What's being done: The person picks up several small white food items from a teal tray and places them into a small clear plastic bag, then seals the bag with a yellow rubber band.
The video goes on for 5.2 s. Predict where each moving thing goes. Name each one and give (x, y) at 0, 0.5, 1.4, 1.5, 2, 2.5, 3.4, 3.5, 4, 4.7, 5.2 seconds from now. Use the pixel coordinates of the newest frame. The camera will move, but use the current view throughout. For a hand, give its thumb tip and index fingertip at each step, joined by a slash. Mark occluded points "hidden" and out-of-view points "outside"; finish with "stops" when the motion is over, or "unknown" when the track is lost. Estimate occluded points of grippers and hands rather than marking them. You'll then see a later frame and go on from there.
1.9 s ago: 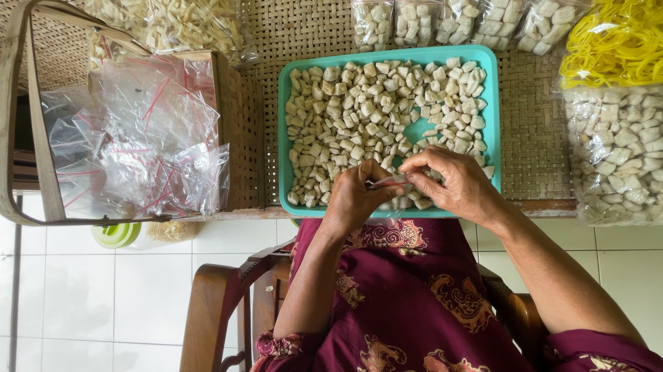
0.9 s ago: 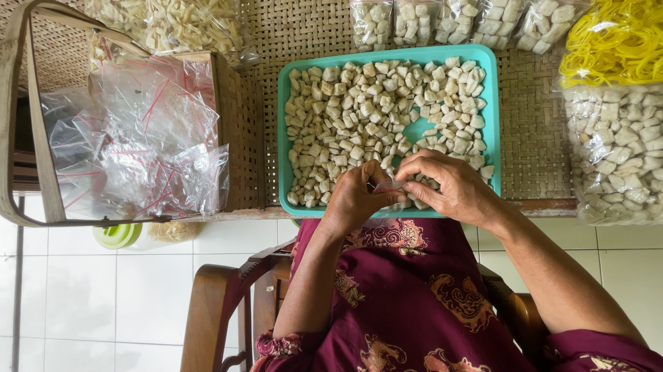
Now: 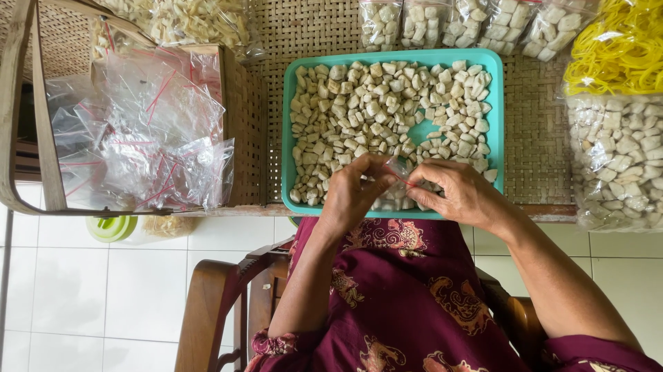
small clear zip bag with red strip: (397, 181) (420, 182) (304, 105) (310, 105) (362, 123) (385, 127) (375, 130) (377, 130) (383, 147) (369, 122) (370, 128)
handful of white food pieces: hidden hidden hidden (379, 130) (421, 106) (394, 89) hidden hidden hidden hidden hidden
left hand: (394, 180)/(393, 169) (405, 187)/(407, 185) (294, 111)/(293, 115) (299, 113)/(298, 116) (342, 130)/(350, 127) (362, 135)/(375, 136) (368, 134)/(376, 134) (368, 131)/(375, 132) (385, 137)/(388, 136) (361, 123)/(361, 122) (362, 127)/(364, 126)
right hand: (411, 193)/(412, 190) (424, 179)/(418, 169) (351, 143)/(351, 120) (362, 141)/(365, 123) (418, 82)/(412, 80) (424, 38)/(404, 58) (386, 119)/(393, 113) (392, 113)/(387, 106) (397, 154)/(393, 147) (430, 166)/(425, 119) (427, 152)/(407, 129)

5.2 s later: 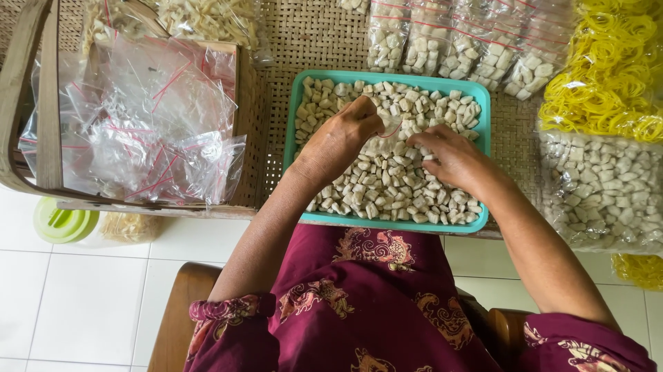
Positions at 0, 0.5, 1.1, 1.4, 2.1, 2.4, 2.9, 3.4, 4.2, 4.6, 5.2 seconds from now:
small clear zip bag with red strip: (383, 135) (398, 136) (391, 141) (394, 135) (397, 135) (397, 140) (397, 142) (405, 132) (389, 133) (391, 129) (396, 137)
handful of white food pieces: (425, 152) (407, 93) hidden hidden hidden hidden hidden hidden hidden hidden hidden
left hand: (376, 134)/(378, 133) (390, 138)/(390, 138) (387, 134)/(389, 134) (398, 137)/(395, 92) (404, 161)/(406, 146) (405, 157)/(410, 141) (400, 161)/(406, 145) (396, 137)/(400, 99) (375, 124)/(379, 122) (376, 119)/(378, 118) (382, 132)/(383, 130)
right hand: (428, 164)/(412, 141) (403, 111)/(412, 78) (418, 131)/(401, 116) (418, 144)/(409, 139) (413, 141)/(412, 137) (414, 136)/(403, 131) (418, 136)/(415, 139) (424, 131)/(421, 135) (397, 156)/(406, 127) (409, 144)/(412, 134) (468, 91)/(444, 92)

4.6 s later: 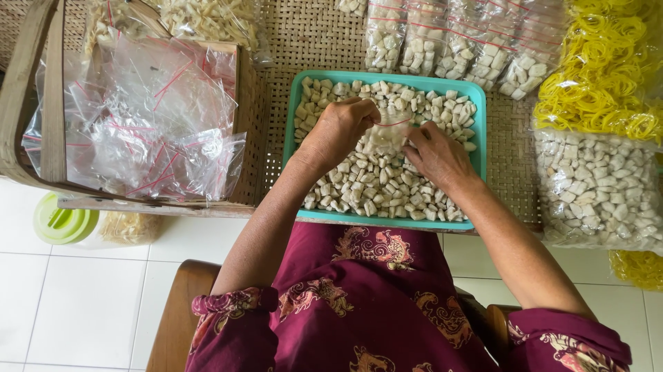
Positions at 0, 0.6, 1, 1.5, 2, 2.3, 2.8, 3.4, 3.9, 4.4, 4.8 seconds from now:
small clear zip bag with red strip: (388, 131) (394, 138) (398, 144) (392, 141) (389, 138) (386, 129) (381, 128) stops
handful of white food pieces: hidden (439, 120) (431, 97) (401, 118) hidden hidden hidden hidden hidden hidden hidden
left hand: (374, 122)/(376, 120) (381, 134)/(381, 132) (383, 127)/(382, 137) (380, 129)/(380, 133) (382, 130)/(380, 125) (372, 122)/(371, 119) (366, 116)/(367, 114) (370, 118)/(371, 118) (373, 123)/(374, 121) stops
right hand: (407, 147)/(409, 136) (464, 94)/(441, 95) (470, 56)/(439, 70) (452, 61)/(403, 86) (404, 117)/(400, 128) (420, 134)/(413, 125) (405, 152)/(405, 138) (424, 136)/(418, 121) (400, 113)/(390, 104) (397, 114)/(389, 110) (397, 118)/(388, 112)

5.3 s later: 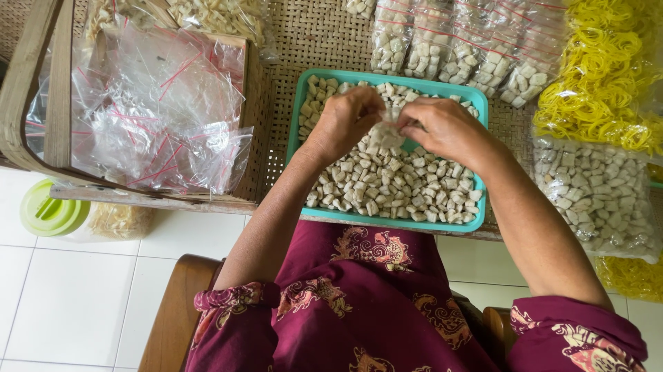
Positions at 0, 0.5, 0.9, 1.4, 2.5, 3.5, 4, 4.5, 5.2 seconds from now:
small clear zip bag with red strip: (385, 131) (383, 120) (381, 135) (383, 142) (388, 142) (393, 140) (390, 138) (392, 144) (394, 148)
left hand: (381, 121)/(383, 105) (392, 134)/(395, 115) (397, 144)/(396, 114) (397, 152)/(397, 126) (401, 157)/(404, 133) (397, 155)/(400, 132) (399, 152)/(403, 127) (400, 167)/(405, 138) (389, 120)/(396, 127)
right hand: (407, 132)/(404, 128) (422, 110)/(414, 90) (412, 149)/(410, 134) (424, 139)/(420, 130) (404, 122)/(391, 112) (416, 129)/(407, 125) (401, 128)/(404, 123) (405, 133)/(409, 127) (409, 134)/(408, 119)

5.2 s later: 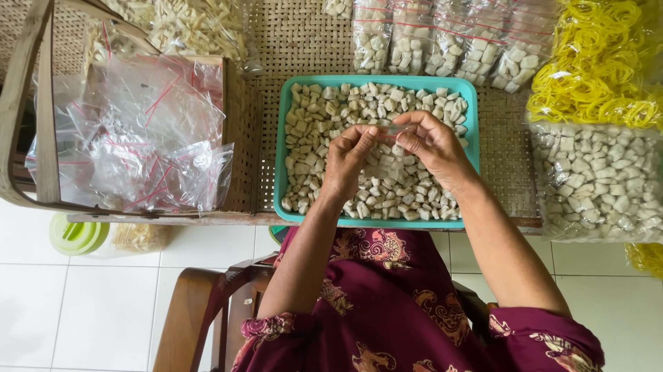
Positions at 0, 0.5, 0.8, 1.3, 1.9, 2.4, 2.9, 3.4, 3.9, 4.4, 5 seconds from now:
small clear zip bag with red strip: (386, 153) (389, 159) (386, 153) (404, 143) outside outside outside stops
small clear zip bag with red strip: (167, 105) (167, 105) (167, 105) (167, 105) (167, 105) (167, 105) (167, 105) (167, 105) (167, 105) (167, 105) (170, 81)
left hand: (376, 127)/(385, 132) (388, 132)/(386, 136) (372, 123)/(381, 129) (378, 131)/(361, 102) (415, 157)/(396, 110) (411, 157)/(392, 108) (407, 148)/(390, 103) (295, 94)/(316, 64) (197, 102)/(154, 92) (184, 102)/(167, 90) (172, 95)/(165, 100)
right hand: (399, 137)/(398, 122) (391, 135)/(392, 133) (401, 130)/(401, 129) (415, 128)/(414, 122) outside outside (398, 18)/(390, 12) (485, 124)/(478, 113) (474, 144)/(468, 133) (465, 148)/(456, 140) (459, 151)/(450, 143)

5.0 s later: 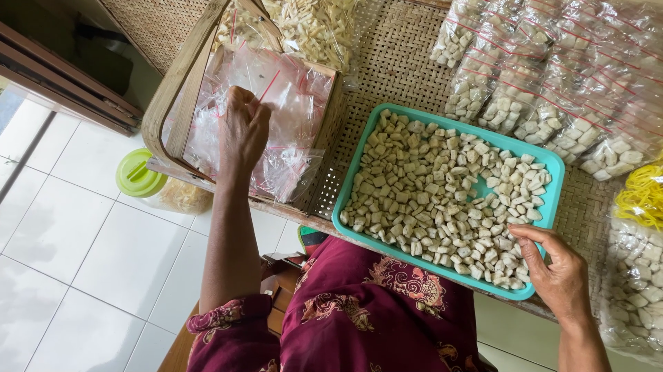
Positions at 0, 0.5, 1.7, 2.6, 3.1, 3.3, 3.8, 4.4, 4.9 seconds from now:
small clear zip bag with red strip: (269, 95) (282, 98) (460, 244) (469, 237) (476, 242) (473, 226) (468, 186) (476, 183) (473, 193)
handful of white food pieces: hidden hidden hidden hidden hidden hidden (553, 182) (518, 173) hidden
left hand: (266, 107)/(258, 109) (284, 116)/(277, 112) (473, 249)/(462, 231) (469, 238)/(468, 225) (469, 241)/(476, 237) (480, 252)/(481, 253) (439, 177)/(455, 179) (464, 184)/(463, 182) (470, 186)/(468, 184)
right hand: (522, 243)/(514, 231) (521, 241)/(512, 229) (483, 240)/(479, 232) (485, 252)/(480, 243) (480, 243)/(477, 237) (483, 250)/(478, 241) (550, 196)/(556, 164) (518, 187)/(518, 157) (498, 189)/(489, 178)

